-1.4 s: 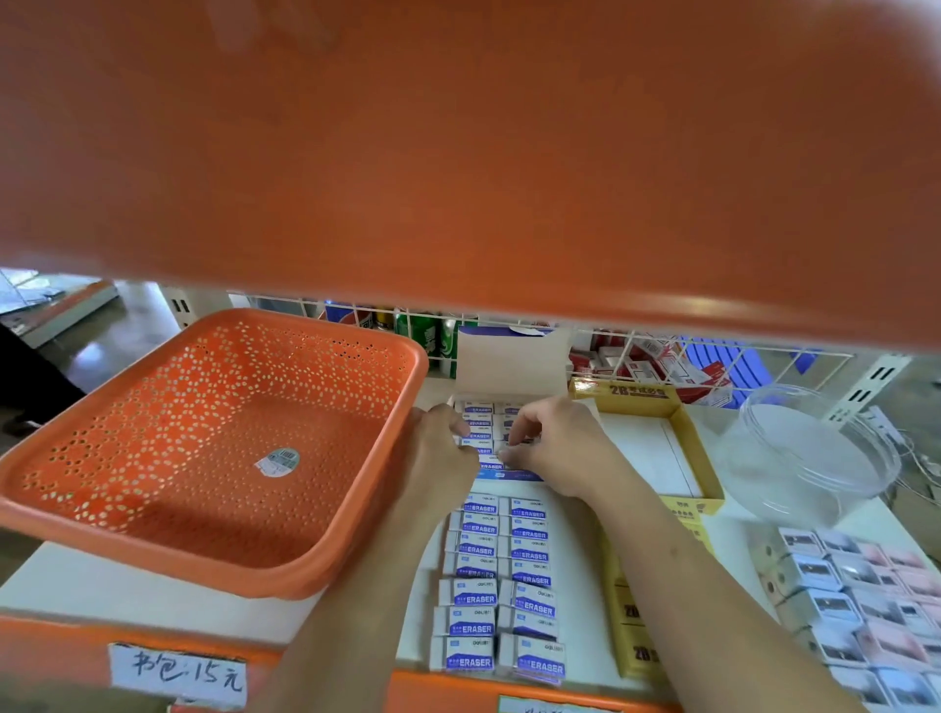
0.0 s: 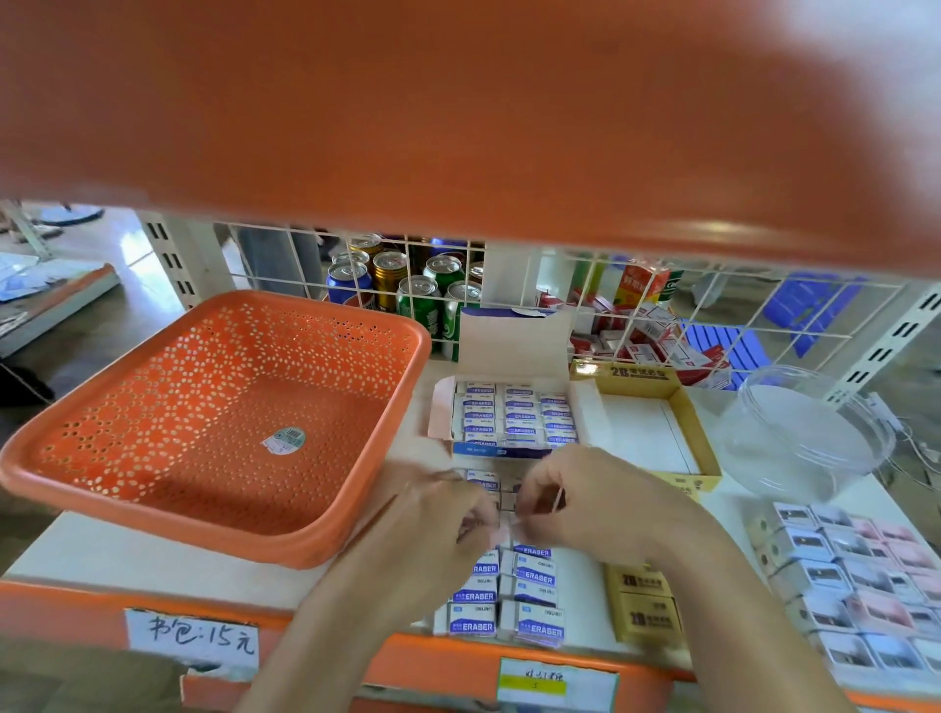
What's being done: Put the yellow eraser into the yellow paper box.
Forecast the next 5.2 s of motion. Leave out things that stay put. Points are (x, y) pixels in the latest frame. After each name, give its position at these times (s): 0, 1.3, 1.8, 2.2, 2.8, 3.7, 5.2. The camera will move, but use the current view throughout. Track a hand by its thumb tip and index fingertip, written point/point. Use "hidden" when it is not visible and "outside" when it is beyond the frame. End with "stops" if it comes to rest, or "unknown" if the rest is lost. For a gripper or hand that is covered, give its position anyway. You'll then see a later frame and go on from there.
white and blue eraser: (482, 529) (482, 419) (478, 417) (514, 419) (496, 419) hidden hidden
white and blue eraser: (518, 532) (523, 423) (524, 424) (557, 421) (556, 432) hidden hidden
white and blue eraser: (472, 588) (472, 588) (472, 588) (472, 588) (472, 588) (477, 583) (550, 406)
white and blue eraser: (531, 592) (531, 592) (531, 592) (531, 592) (531, 592) (518, 567) (580, 400)
left hand: (505, 517)/(505, 525) (484, 409)/(478, 401) (485, 407)/(484, 401) (527, 409)/(521, 388) (509, 416)/(505, 399) (503, 593)/(488, 563) (557, 381)/(559, 382)
right hand: (505, 527)/(518, 530) (529, 427)/(526, 416) (530, 424)/(523, 416) (556, 411)/(553, 415) (564, 429)/(551, 432) (522, 580)/(512, 550) (594, 395)/(580, 397)

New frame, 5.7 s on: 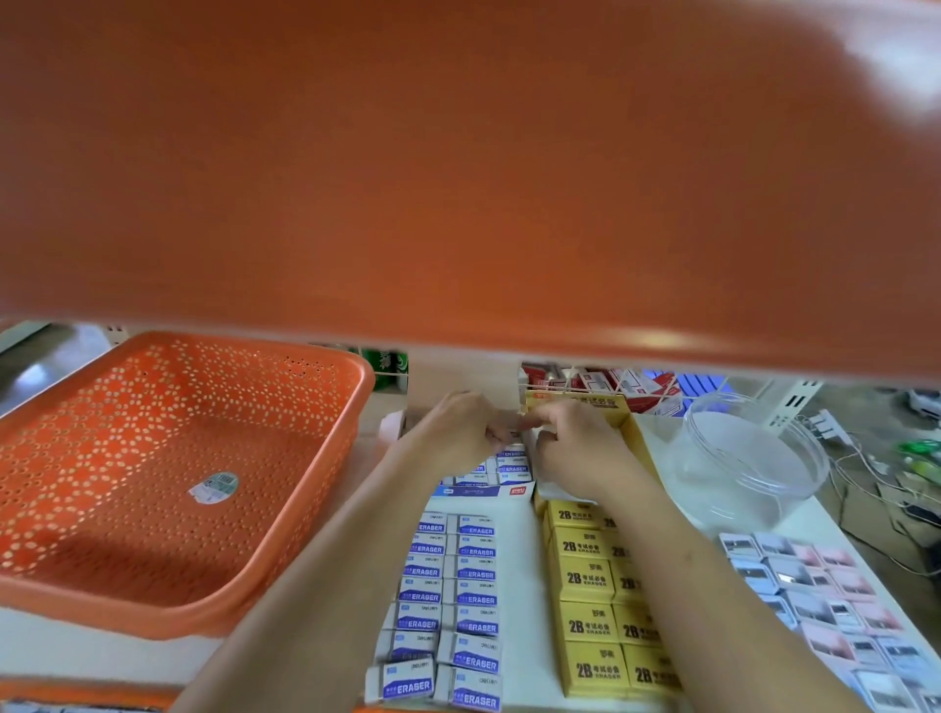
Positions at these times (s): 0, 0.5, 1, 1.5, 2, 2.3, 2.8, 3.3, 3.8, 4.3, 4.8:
white and blue eraser: (401, 679) (401, 679) (401, 679) (415, 678) (440, 543) (462, 447) (481, 424) hidden hidden hidden hidden
white and blue eraser: (470, 689) (470, 689) (470, 689) (468, 685) (475, 545) (499, 426) (501, 421) hidden hidden hidden hidden
left hand: (493, 436)/(505, 441) (436, 462)/(451, 446) (433, 557)/(433, 580) (434, 681)/(416, 648) (451, 537)/(430, 543) (465, 448)/(460, 445) (469, 412)/(477, 415) (492, 405)/(504, 404) (492, 408)/(494, 412) (490, 410)/(485, 415) (468, 418)/(484, 419)
right hand: (542, 431)/(512, 425) (513, 439)/(513, 442) (442, 571)/(449, 576) (455, 668)/(444, 629) (468, 562)/(481, 551) (512, 426)/(502, 417) (517, 432)/(489, 437) (529, 411)/(521, 387) (542, 423)/(517, 413) (519, 429)/(512, 434) (529, 441)/(504, 426)

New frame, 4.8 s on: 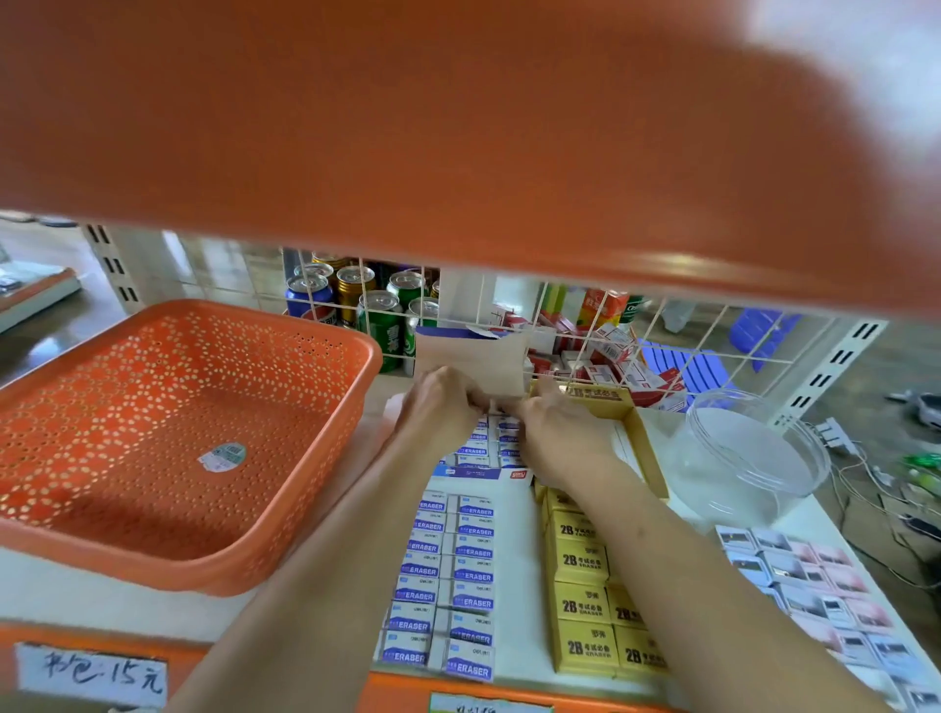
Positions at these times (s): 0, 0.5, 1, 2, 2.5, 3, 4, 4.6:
white and blue eraser: (432, 503) (432, 503) (432, 503) (440, 464) (433, 439) (432, 456) hidden hidden
white and blue eraser: (473, 506) (473, 506) (473, 506) (464, 469) (468, 445) (475, 457) hidden hidden
white and blue eraser: (428, 522) (428, 522) (428, 522) (428, 522) (428, 522) (428, 522) (433, 529) (467, 425)
white and blue eraser: (472, 526) (472, 526) (472, 526) (472, 526) (472, 526) (472, 526) (464, 533) (506, 434)
left hand: (472, 403)/(488, 405) (450, 425)/(462, 408) (445, 433)/(471, 419) (425, 461)/(433, 462) (424, 438)/(434, 442) (410, 445)/(422, 466) (454, 520)/(443, 499) (469, 418)/(467, 424)
right hand: (531, 429)/(508, 413) (534, 435)/(513, 421) (533, 441)/(506, 423) (466, 468)/(469, 465) (473, 440)/(458, 433) (474, 443)/(468, 440) (461, 526)/(472, 528) (520, 435)/(511, 427)

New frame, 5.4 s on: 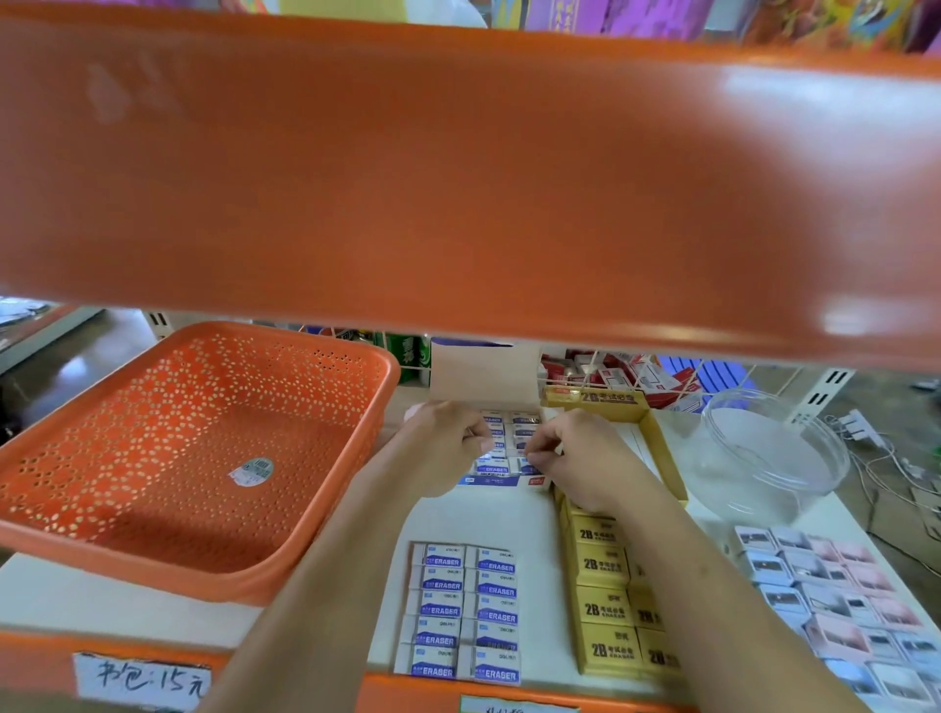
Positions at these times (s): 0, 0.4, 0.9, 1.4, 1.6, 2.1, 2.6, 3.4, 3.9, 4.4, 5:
white and blue eraser: (440, 556) (440, 556) (440, 556) (440, 556) (440, 556) (445, 556) (496, 431) (490, 433) hidden hidden hidden
white and blue eraser: (493, 560) (493, 560) (493, 560) (493, 560) (493, 560) (480, 557) (519, 436) (535, 438) hidden hidden hidden
white and blue eraser: (438, 579) (438, 579) (438, 579) (438, 579) (438, 579) (438, 579) (438, 579) (438, 579) (438, 579) (448, 575) (463, 420)
white and blue eraser: (493, 584) (493, 584) (493, 584) (493, 584) (493, 584) (493, 584) (493, 584) (493, 584) (493, 584) (479, 577) (494, 419)
left hand: (486, 435)/(479, 446) (471, 415)/(477, 419) (439, 438)/(433, 461) (433, 441)/(441, 457) (438, 452)/(447, 437) (467, 552)/(457, 539) (494, 415)/(495, 415) (461, 431)/(487, 451) (469, 473)/(480, 487) (470, 573)/(464, 564) (453, 406)/(459, 403)
right hand: (531, 448)/(520, 451) (536, 426)/(525, 428) (507, 454)/(499, 449) (505, 448)/(504, 443) (505, 461)/(504, 468) (477, 551)/(480, 544) (527, 429)/(519, 426) (538, 436)/(530, 437) (507, 490)/(505, 503) (483, 580)/(475, 566) (507, 418)/(499, 407)

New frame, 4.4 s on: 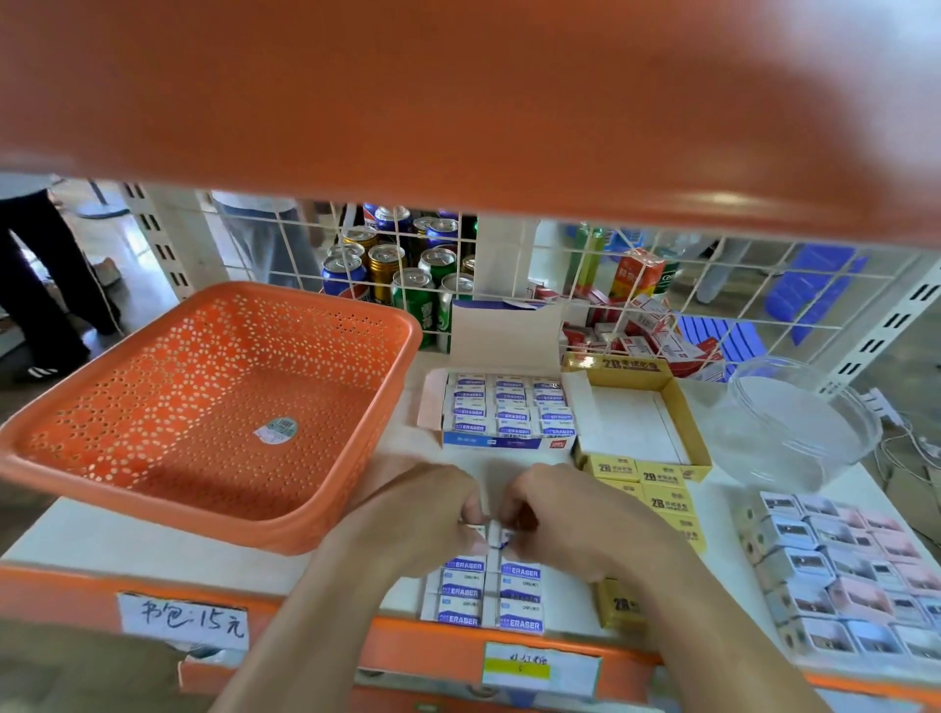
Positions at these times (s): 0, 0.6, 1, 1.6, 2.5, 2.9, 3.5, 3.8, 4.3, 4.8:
white and blue eraser: (472, 532) (486, 383) (478, 389) (475, 389) hidden hidden hidden hidden hidden hidden
white and blue eraser: (501, 535) (516, 383) (510, 389) (507, 388) hidden hidden hidden hidden hidden hidden
white and blue eraser: (463, 560) (463, 560) (463, 560) (463, 560) (465, 561) (467, 550) (496, 430) (511, 367) (505, 384) (502, 384)
white and blue eraser: hidden (517, 566) (517, 566) (517, 566) (511, 569) (501, 552) (526, 435) (540, 384) (541, 392) (546, 388)
left hand: (492, 532)/(487, 523) (475, 369)/(482, 367) (461, 386)/(464, 406) (461, 391)/(468, 396) (473, 550)/(476, 529) (472, 539)/(463, 538) (485, 426)/(490, 416) (507, 357)/(509, 351) (502, 374)/(505, 375) (494, 373)/(496, 382)
right hand: (506, 538)/(497, 525) (531, 382)/(522, 371) (524, 390)/(509, 384) (514, 386)/(505, 380) (494, 620)/(495, 549) (490, 562)/(495, 543) (532, 430)/(523, 432) (552, 377)/(541, 369) (551, 390)/(536, 390) (553, 385)/(542, 381)

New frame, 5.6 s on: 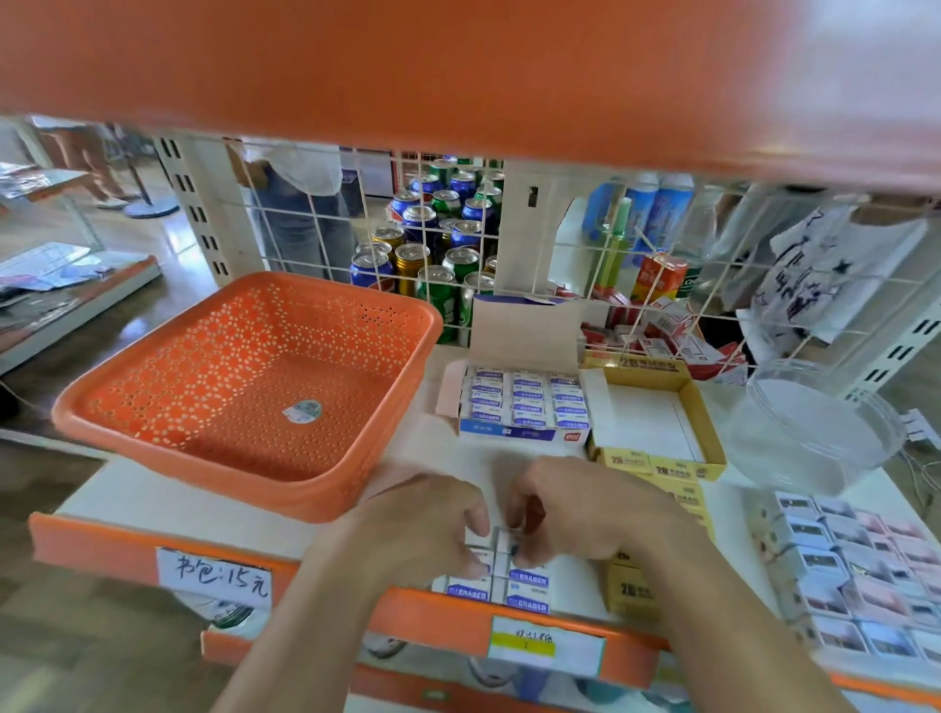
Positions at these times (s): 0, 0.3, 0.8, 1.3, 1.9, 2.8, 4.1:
white and blue eraser: (475, 559) (476, 561) (503, 394) (495, 371) (498, 379) (491, 375) hidden
white and blue eraser: (510, 542) (509, 546) (548, 393) (553, 375) (557, 381) (539, 376) hidden
white and blue eraser: (465, 587) (465, 587) (465, 587) (465, 587) (465, 587) (465, 587) (504, 405)
white and blue eraser: (525, 572) (525, 572) (525, 572) (525, 572) (525, 572) (525, 572) (534, 411)
left hand: (487, 563)/(491, 527) (482, 561)/(482, 545) (507, 381)/(502, 380) (483, 351)/(490, 362) (478, 359)/(483, 367) (480, 372)/(490, 363) (501, 396)/(502, 395)
right hand: (511, 566)/(506, 529) (510, 558)/(510, 535) (547, 394)/(550, 394) (563, 371)/(556, 376) (563, 373)/(548, 370) (543, 368)/(531, 363) (536, 418)/(537, 416)

